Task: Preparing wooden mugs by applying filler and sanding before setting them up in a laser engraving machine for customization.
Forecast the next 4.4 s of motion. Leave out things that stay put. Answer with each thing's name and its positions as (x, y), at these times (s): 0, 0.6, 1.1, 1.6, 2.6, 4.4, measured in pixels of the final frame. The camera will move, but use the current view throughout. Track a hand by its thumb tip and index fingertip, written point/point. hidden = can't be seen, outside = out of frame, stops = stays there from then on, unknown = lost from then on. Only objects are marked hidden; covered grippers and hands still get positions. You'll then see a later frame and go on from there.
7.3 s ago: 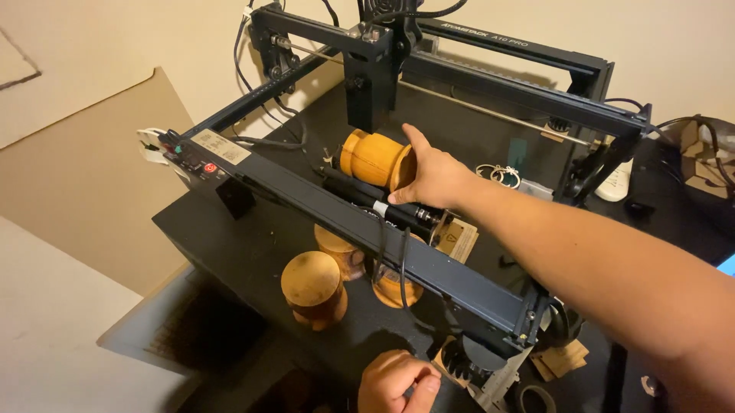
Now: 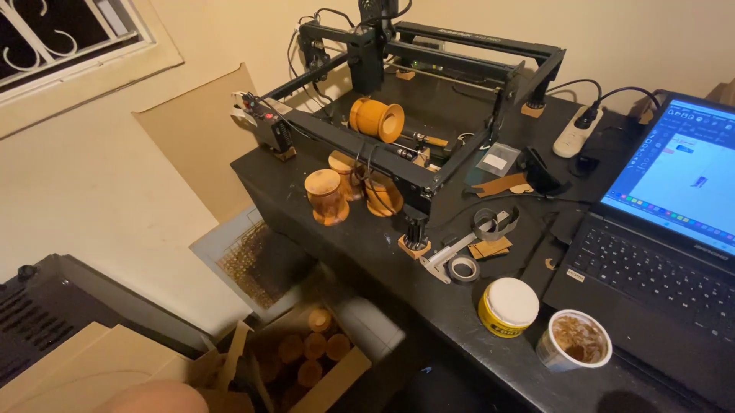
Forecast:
wooden mug with filler-streaked base: hidden hidden outside outside outside (454, 401)

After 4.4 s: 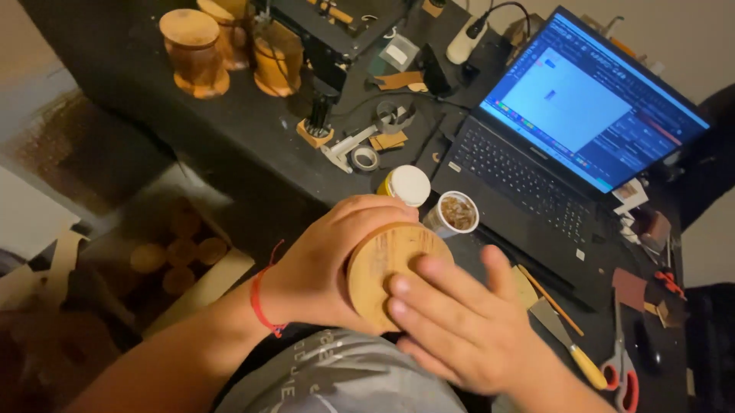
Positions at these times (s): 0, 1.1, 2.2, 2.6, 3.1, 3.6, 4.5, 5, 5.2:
wooden mug with filler-streaked base: (393, 273) (429, 297) (358, 322) (377, 321) (343, 313) (298, 297) (291, 292) (289, 283) (285, 288)
red sandpaper square with yellow backing: (524, 287) (524, 287) (528, 282) (407, 323) (363, 313) (324, 275) (304, 257) (294, 265) (289, 268)
left hand: (405, 321)/(412, 223) (440, 315)/(445, 249) (365, 368)/(372, 292) (384, 364)/(389, 295) (344, 342)/(355, 294) (299, 329)/(313, 280) (299, 319)/(303, 273) (299, 317)/(304, 283) (292, 307)/(299, 271)
right hand: (417, 355)/(405, 320) (445, 314)/(450, 241) (555, 298)/(541, 274) (432, 363)/(419, 331) (374, 325)/(351, 321) (335, 307)/(310, 308) (311, 295)/(291, 292) (273, 289)/(268, 302) (295, 279)/(266, 273)

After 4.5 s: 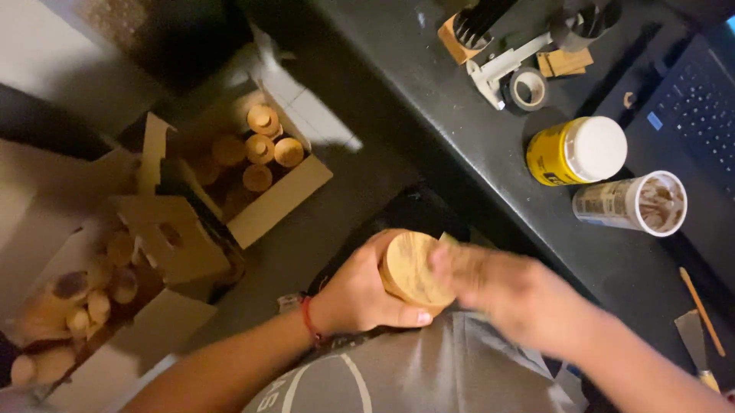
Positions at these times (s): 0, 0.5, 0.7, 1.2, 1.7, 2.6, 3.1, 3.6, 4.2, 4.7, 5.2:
wooden mug with filler-streaked base: (413, 272) (412, 261) (410, 270) (406, 270) (426, 277) (425, 272) (429, 291) (432, 271) (465, 328) (473, 247) (511, 277)
red sandpaper square with yellow backing: (449, 247) (436, 257) (430, 261) (417, 272) (529, 282) (660, 293) (697, 327) stops
left hand: (430, 319)/(433, 254) (431, 317)/(434, 269) (428, 308)/(431, 254) (417, 314)/(419, 248) (429, 334)/(424, 255) (431, 321)/(422, 211) (459, 315)/(451, 215) (432, 335)/(437, 195) (496, 332)/(500, 229) (490, 322)/(477, 160) (527, 328)/(523, 204)
right hand: (465, 312)/(431, 293) (424, 305)/(401, 300) (434, 274)/(396, 256) (452, 312)/(429, 298) (429, 308)/(426, 311) (662, 312)/(672, 278) (405, 376)/(433, 235) (488, 360)/(475, 341) (455, 379)/(440, 275) outside/(535, 383) (540, 391)/(522, 375)

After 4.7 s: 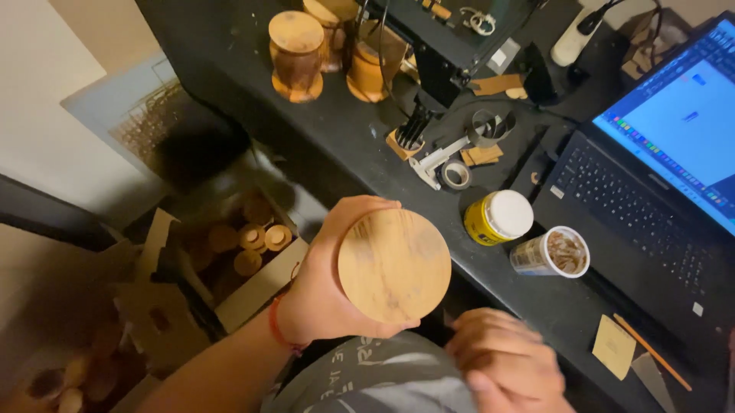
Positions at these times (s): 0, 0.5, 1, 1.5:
wooden mug with filler-streaked base: (394, 265) (415, 279) (432, 304) (355, 205)
left hand: (415, 321)/(388, 209) (440, 323)/(405, 227) (456, 341)/(442, 252) (340, 197)/(331, 162)
right hand: (466, 380)/(461, 377) (460, 377)/(456, 378) (419, 375)/(460, 254) (484, 367)/(467, 344)

